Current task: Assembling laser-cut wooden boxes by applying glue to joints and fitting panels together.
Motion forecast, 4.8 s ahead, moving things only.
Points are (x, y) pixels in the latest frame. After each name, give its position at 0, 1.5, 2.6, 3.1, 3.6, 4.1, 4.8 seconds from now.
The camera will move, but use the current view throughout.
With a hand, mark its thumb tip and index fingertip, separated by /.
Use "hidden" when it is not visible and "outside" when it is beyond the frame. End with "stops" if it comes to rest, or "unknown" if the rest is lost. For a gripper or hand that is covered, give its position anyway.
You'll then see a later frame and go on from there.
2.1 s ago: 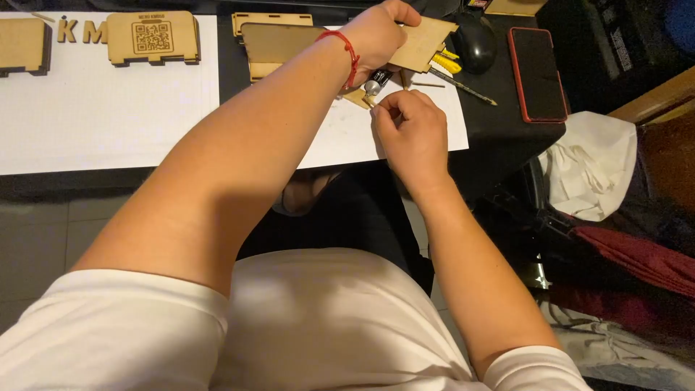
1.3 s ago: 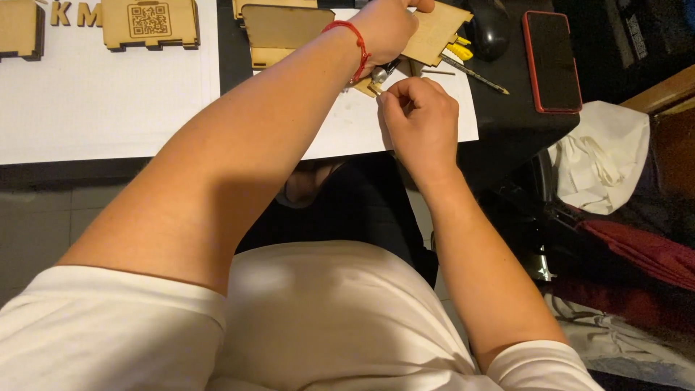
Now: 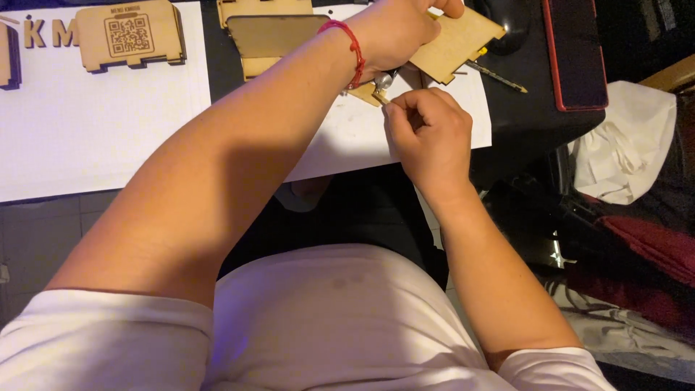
tabbed wooden side panel: (456, 43) (459, 30) (469, 114) (460, 112) (465, 101) (453, 103) (455, 136)
thin wooden glue applicator stick: (381, 98) (439, 100) (454, 179) (477, 180) (456, 197) (497, 197) (473, 206)
left hand: (430, 26)/(457, 18) (428, 19)/outside (459, 97)/(488, 51) (454, 106)/(481, 62) (444, 81)/outside (431, 84)/outside (442, 127)/(460, 42)
right hand: (396, 108)/(395, 115) (454, 111)/(452, 113) (481, 190)/(471, 195) (502, 189)/(487, 201) (466, 218)/(459, 230) (514, 218)/(503, 229) (497, 213)/(503, 217)

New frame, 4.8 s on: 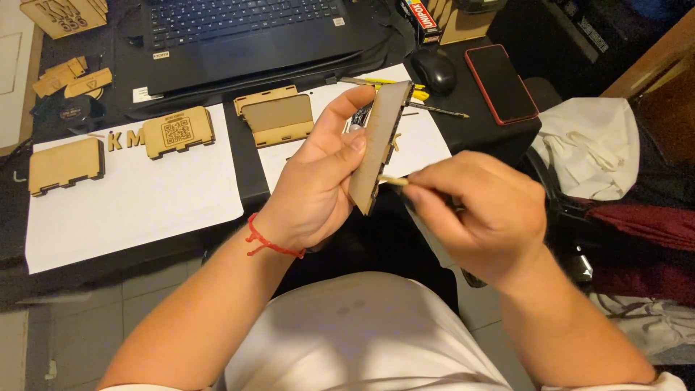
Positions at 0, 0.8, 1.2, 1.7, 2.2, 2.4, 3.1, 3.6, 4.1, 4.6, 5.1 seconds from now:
tabbed wooden side panel: (381, 146) (382, 158) (377, 156) (379, 156) (378, 159) (379, 160) (378, 171) (378, 185) (374, 190) (371, 190) (135, 82)
thin wooden glue applicator stick: (394, 180) (382, 212) (389, 195) (398, 172) (397, 181) (411, 166) (399, 187) (401, 183) (399, 191) (454, 158) (429, 111)
left hand: (367, 139)/(370, 94) (368, 146)/(375, 103) (368, 148)/(374, 108) (365, 150)/(372, 117) (366, 157)/(374, 121) (367, 158)/(375, 123) (367, 166)/(377, 130) (368, 171)/(378, 137) (364, 176)/(375, 142) (360, 181)/(370, 144) (115, 82)/(100, 38)
right hand: (410, 182)/(414, 183) (398, 216)/(401, 217) (411, 198)/(408, 205) (419, 179)/(416, 180) (409, 187)/(415, 190) (427, 175)/(432, 175) (414, 192)/(419, 194) (424, 186)/(416, 184) (419, 195)/(416, 199) (481, 164)/(475, 159) (439, 123)/(436, 113)

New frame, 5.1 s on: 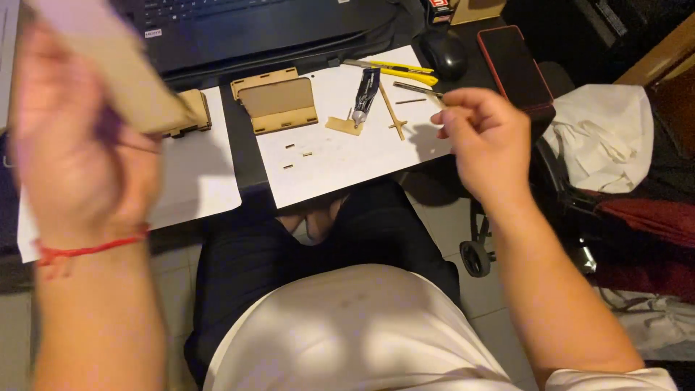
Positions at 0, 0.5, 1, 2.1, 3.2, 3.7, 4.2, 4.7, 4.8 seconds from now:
tabbed wooden side panel: (114, 63) (112, 91) (217, 87) (270, 104) (275, 108) stops
thin wooden glue applicator stick: (437, 99) (370, 127) (362, 114) hidden hidden hidden hidden hidden hidden
left hand: (89, 62)/(72, 12) (89, 108)/(76, 76) (189, 95)/(182, 68) (242, 106)/(233, 114) (242, 109)/(238, 118) (239, 111)/(238, 122) (242, 111)/(241, 120) (225, 123)/(235, 124) (228, 125)/(241, 126)
right hand: (447, 111)/(444, 100) (385, 128)/(380, 127) (385, 98)/(383, 95) (306, 96)/(284, 90) (309, 99)/(295, 95) (309, 100)/(300, 98) (313, 102)/(300, 96) (311, 105)/(305, 100) (310, 106)/(302, 100)

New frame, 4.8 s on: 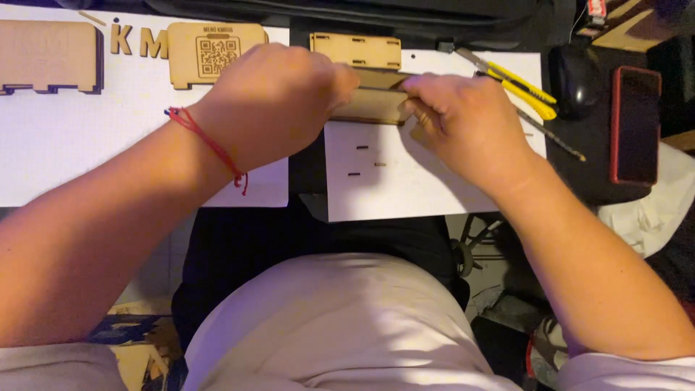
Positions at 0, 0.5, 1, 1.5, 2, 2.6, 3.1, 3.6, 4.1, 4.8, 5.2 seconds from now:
tabbed wooden side panel: (371, 104) (373, 104) (370, 105) (371, 105) (372, 105) (372, 104) (375, 103) (385, 105) (389, 103) (389, 101) (390, 107)
left hand: (301, 101)/(316, 106) (312, 94)/(331, 101) (299, 99)/(323, 105) (304, 97)/(328, 104) (304, 95)/(327, 102) (307, 94)/(327, 104) (324, 93)/(325, 101) (354, 125)/(378, 46) (358, 102)/(388, 55) (360, 101)/(389, 54) (352, 104)/(386, 61)
right hand: (411, 110)/(404, 97) (416, 107)/(403, 97) (412, 107)/(407, 100) (411, 108)/(405, 95) (411, 107)/(408, 103) (410, 105)/(410, 103) (420, 101)/(418, 80) (402, 142)/(400, 52) (402, 130)/(398, 53) (414, 136)/(401, 52) (412, 145)/(402, 57)

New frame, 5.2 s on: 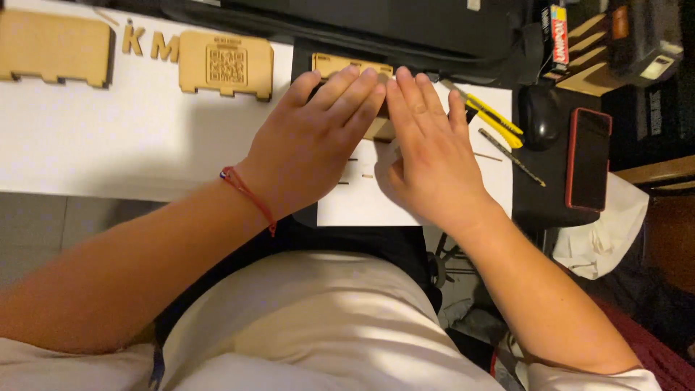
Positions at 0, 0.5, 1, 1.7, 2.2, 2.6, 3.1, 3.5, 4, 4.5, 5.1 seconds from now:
tabbed wooden side panel: (380, 128) (379, 124) (371, 103) (376, 67) (443, 89) (425, 101) (323, 83) (365, 149) (372, 153) (377, 165) (374, 161)
slotted wooden base with upright panel: (379, 104) (379, 104) (381, 69) (381, 22) (393, 72) (352, 100) (291, 124) (321, 150) (325, 149) (328, 156) (329, 154)
tiny wooden offcut: (367, 176) (367, 176) (367, 176) (367, 176) (367, 176) (367, 176) (367, 176) (428, 144) (433, 122) (432, 154) (436, 172)
left hand: (347, 123)/(380, 89) (368, 107)/(353, 111) (363, 74)/(354, 85) (368, 28)/(358, 40) (416, 117)/(402, 66) (408, 188)/outside (342, 169)/(351, 98) (365, 244)/(350, 68) (369, 262)/(396, 149) (375, 277)/(403, 174) (368, 272)/(400, 153)
right hand: (397, 162)/(393, 86) (395, 186)/(380, 171) (395, 189)/(382, 174) (411, 170)/(397, 151) (428, 149)/(403, 124) (470, 162)/(405, 150) (378, 193)/(375, 177) (432, 147)/(438, 147) (442, 126)/(441, 142) (445, 151)/(442, 168) (445, 177)/(440, 179)

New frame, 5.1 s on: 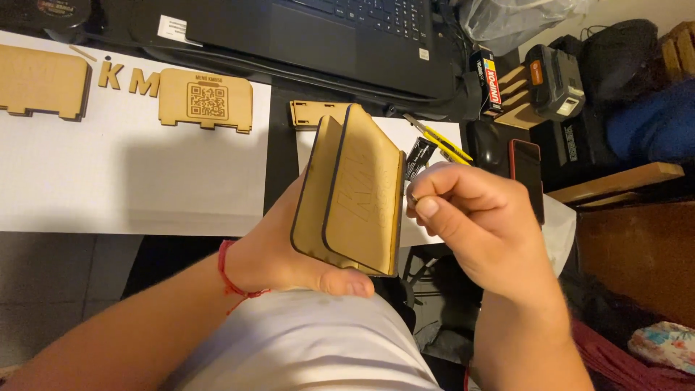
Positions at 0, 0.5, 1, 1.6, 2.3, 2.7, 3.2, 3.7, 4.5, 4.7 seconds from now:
tabbed wooden side panel: (364, 191) (307, 195) (277, 178) (235, 155) (257, 183) (295, 195) (330, 220) (337, 216) (351, 211) (352, 208)
slotted wooden base with upright panel: (316, 187) (262, 185) (227, 172) (175, 153) (201, 185) (238, 195) (294, 220) (299, 218) (316, 212) (317, 209)
tiny wooden offcut: (413, 199) (514, 105) hidden hidden hidden hidden hidden hidden hidden hidden
tiny wooden offcut: (329, 198) (329, 198) (329, 198) (329, 198) (349, 178) (387, 157) (354, 133) (358, 134) (362, 179) (364, 195)
left hand: (366, 289)/(384, 183) (320, 303)/(324, 176) unknown
right hand: (421, 202)/(416, 205) (523, 106)/(520, 124) outside (405, 211)/(388, 201) (355, 185)/(352, 178) (388, 169)/(395, 161) (362, 135)/(363, 139) (371, 126)/(374, 144) (379, 173)/(378, 179) (382, 185)/(380, 195)

